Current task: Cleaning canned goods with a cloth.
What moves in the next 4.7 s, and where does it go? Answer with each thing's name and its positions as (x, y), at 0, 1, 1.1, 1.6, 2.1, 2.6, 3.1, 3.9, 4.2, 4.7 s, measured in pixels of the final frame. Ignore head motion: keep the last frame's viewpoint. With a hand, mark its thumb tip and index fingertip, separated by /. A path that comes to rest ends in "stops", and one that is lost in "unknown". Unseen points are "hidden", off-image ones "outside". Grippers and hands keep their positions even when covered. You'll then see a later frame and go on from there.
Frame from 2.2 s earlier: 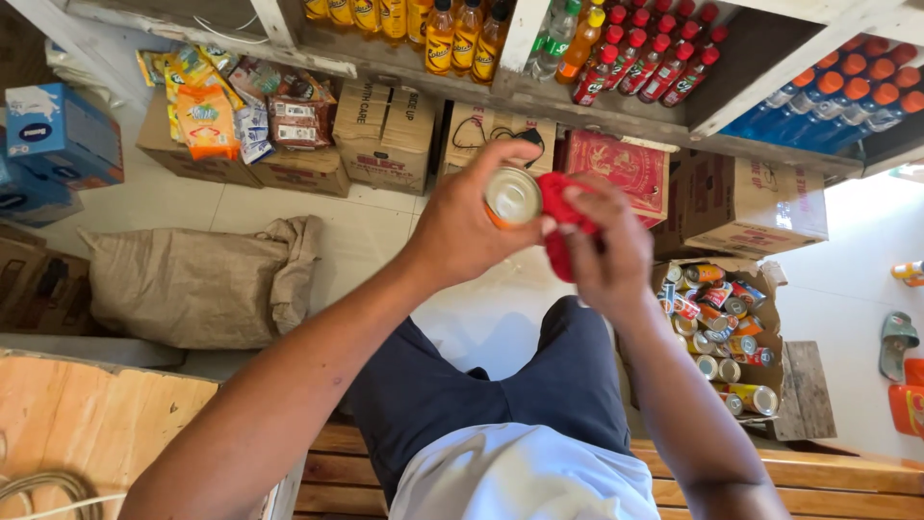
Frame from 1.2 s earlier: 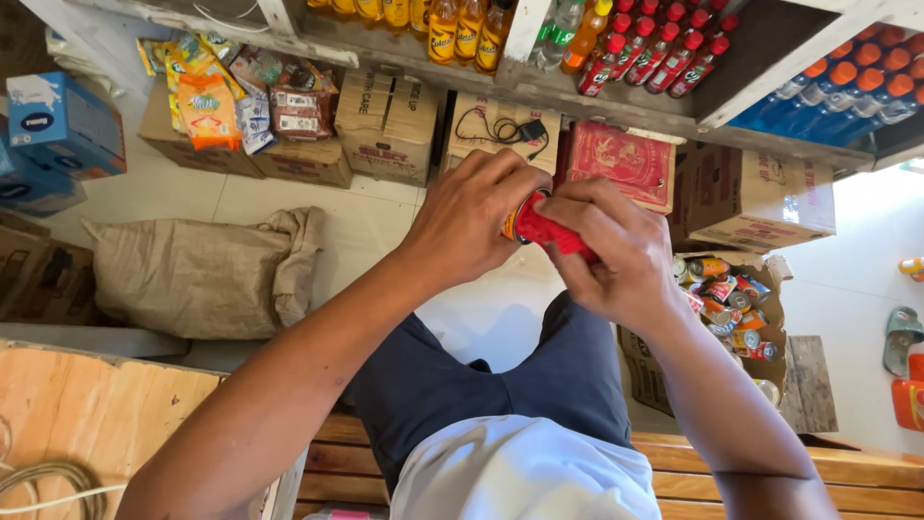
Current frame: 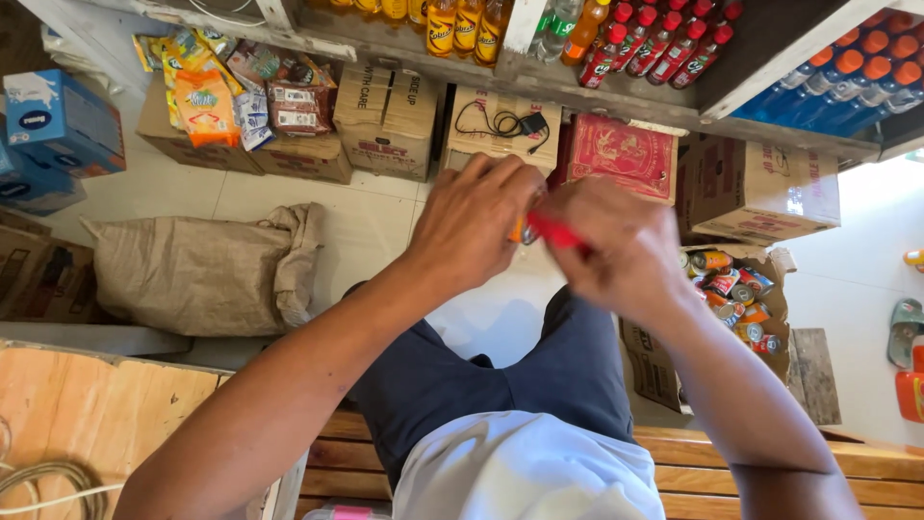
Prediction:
red cloth: (557, 231) (563, 224) (568, 236) (559, 248) (560, 236) (564, 232) (563, 247) (588, 227) (633, 236) (594, 254)
left hand: (505, 237)/(534, 185) (504, 239)/(536, 191) (506, 230)/(537, 188) (510, 230)/(538, 192) (510, 225)/(536, 194) (513, 222)/(538, 194) (510, 227)/(534, 191) (531, 223)/(557, 187) (541, 230)/(558, 191) (548, 223)/(561, 188)
right hand: (544, 223)/(542, 225) (555, 230)/(564, 210) (552, 232)/(563, 219) (538, 249)/(538, 233) (548, 244)/(553, 223) (557, 244)/(554, 231) (546, 236)/(549, 224) (566, 212)/(580, 198) (626, 201)/(634, 164) (566, 237)/(573, 211)

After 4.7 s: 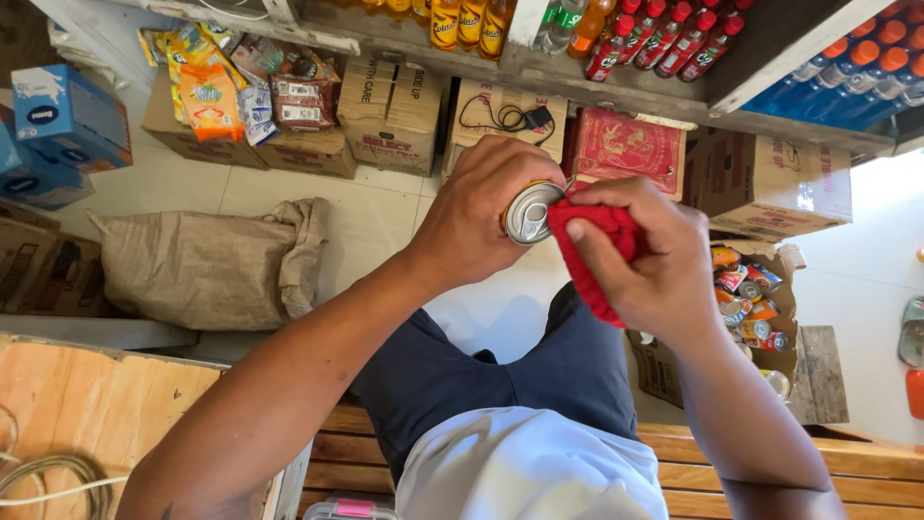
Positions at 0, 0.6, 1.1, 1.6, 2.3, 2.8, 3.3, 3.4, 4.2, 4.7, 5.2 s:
orange can: (530, 211) (534, 216) (540, 217) (537, 219) (550, 212) (521, 166) (510, 170) (515, 175) (516, 181) (510, 177) (510, 170)
red cloth: (596, 248) (560, 265) (564, 259) (585, 222) (675, 205) (589, 229) (576, 217) (583, 211) (578, 221) (555, 240) (574, 221)
left hand: (551, 218)/(564, 182) (522, 234)/(560, 194) (520, 243)/(552, 197) (536, 229)/(562, 185) (549, 242)/(570, 170) (513, 140)/(513, 119) (526, 136)/(513, 149) (534, 143)/(520, 144) (531, 149)/(518, 170) (523, 145)/(509, 170) (529, 147)/(488, 134)
right hand: (568, 231)/(576, 205) (535, 256)/(536, 242) (545, 257)/(547, 237) (565, 226)/(577, 195) (652, 191)/(680, 145) (564, 228)/(596, 185) (567, 210)/(577, 181) (574, 202)/(580, 175) (560, 208)/(565, 191) (540, 237)/(540, 215) (556, 218)/(565, 191)

